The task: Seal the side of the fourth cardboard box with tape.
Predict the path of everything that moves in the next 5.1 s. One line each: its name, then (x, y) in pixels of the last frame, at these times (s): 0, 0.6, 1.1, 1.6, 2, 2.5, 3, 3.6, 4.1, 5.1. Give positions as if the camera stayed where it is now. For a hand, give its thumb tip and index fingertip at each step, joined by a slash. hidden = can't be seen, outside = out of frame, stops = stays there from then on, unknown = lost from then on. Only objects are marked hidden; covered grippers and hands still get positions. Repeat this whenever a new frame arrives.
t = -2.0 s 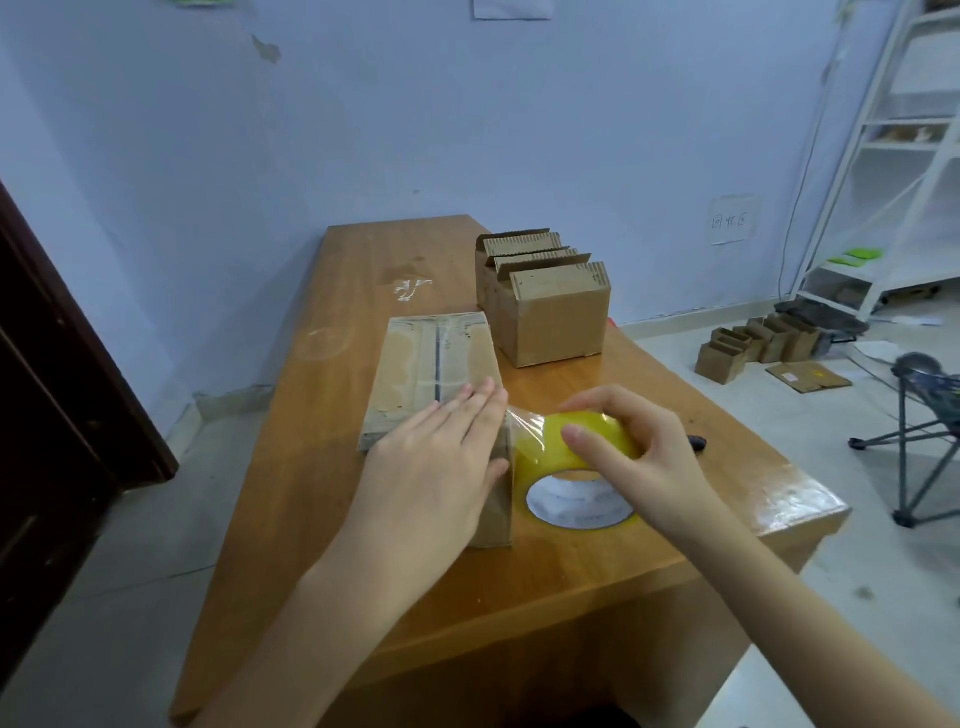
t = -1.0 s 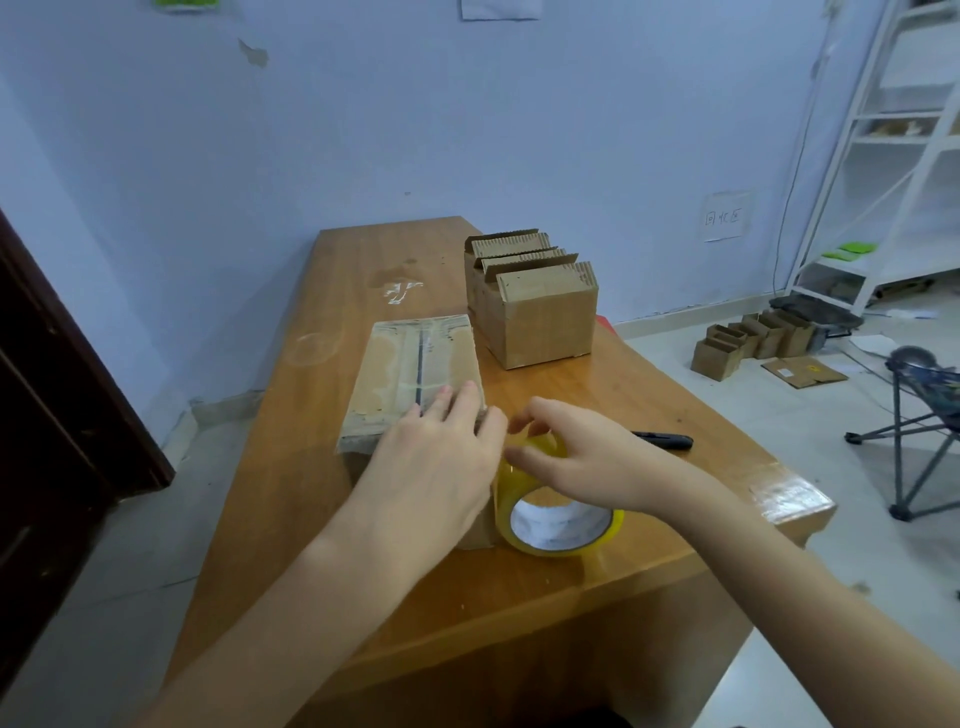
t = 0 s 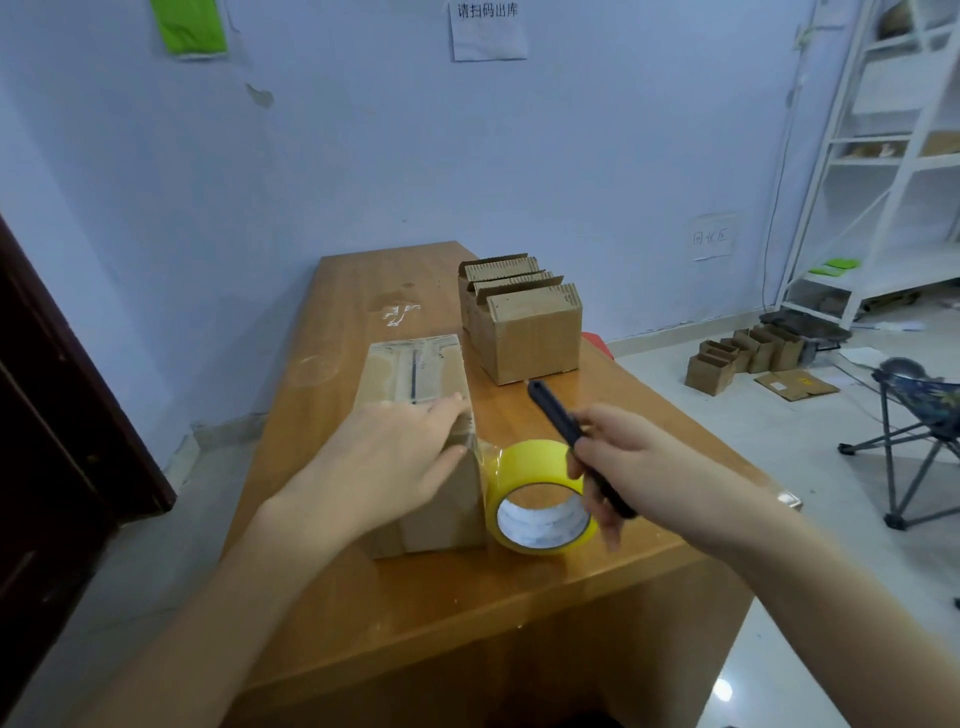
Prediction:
yellow tape roll: (542, 497) (542, 497) (542, 497) (542, 497) (542, 497) (542, 497) (543, 497) (606, 473) (616, 471) (601, 485)
black utility knife: (579, 446) (527, 466) (558, 495) (634, 421) (656, 436) (646, 447) hidden hidden (647, 456) (647, 456)
left hand: (481, 428)/(488, 372) (436, 428)/(488, 373) (437, 428)/(491, 378) (469, 448)/(472, 412) (474, 433)/(473, 417) (479, 453)/(474, 414) (462, 459)/(471, 405) (468, 453)/(478, 393) (462, 472)/(445, 370) (356, 471)/(369, 421)
right hand: (572, 437)/(551, 439) (524, 446)/(510, 460) (553, 480)/(525, 509) (603, 428)/(622, 403) (652, 435)/(657, 434) (636, 438)/(651, 437) (498, 455)/(495, 462) (544, 438)/(548, 438) (547, 445)/(557, 392) (473, 440)/(453, 415)

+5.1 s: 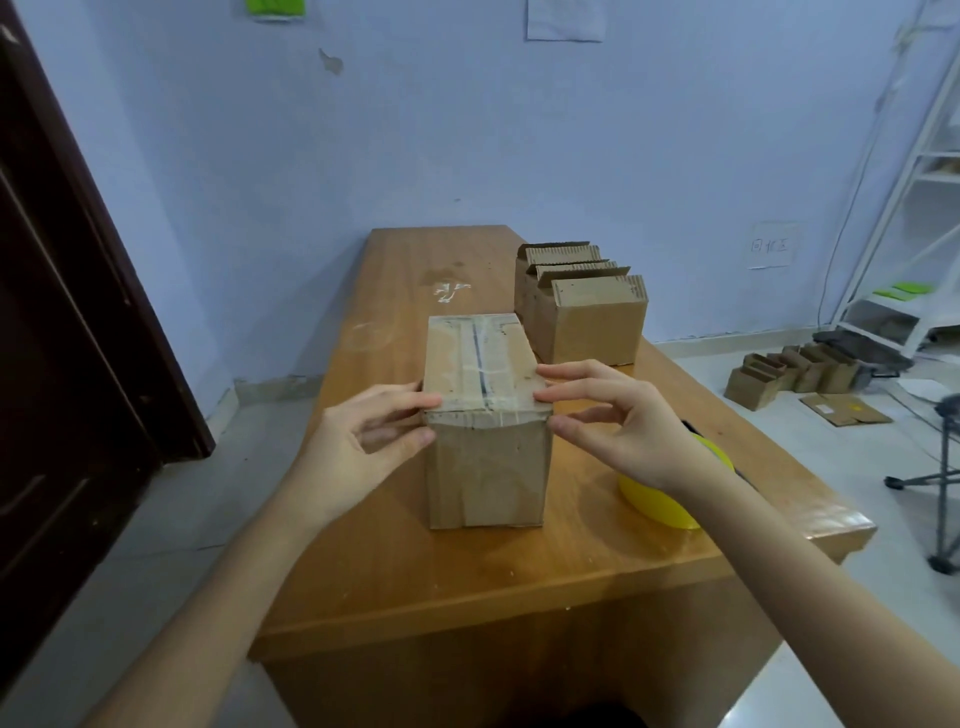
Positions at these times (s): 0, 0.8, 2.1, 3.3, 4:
taped cardboard box: (485, 419) (485, 416) (487, 416) (463, 408) (449, 301)
left hand: (433, 435)/(453, 387) (430, 409)/(444, 396) (456, 414)/(451, 401) (426, 286)/(410, 325) (376, 253)/(355, 267)
right hand: (551, 419)/(531, 392) (540, 417)/(534, 398) (529, 406)/(537, 399) (514, 368)/(534, 363) (526, 294)/(537, 288)

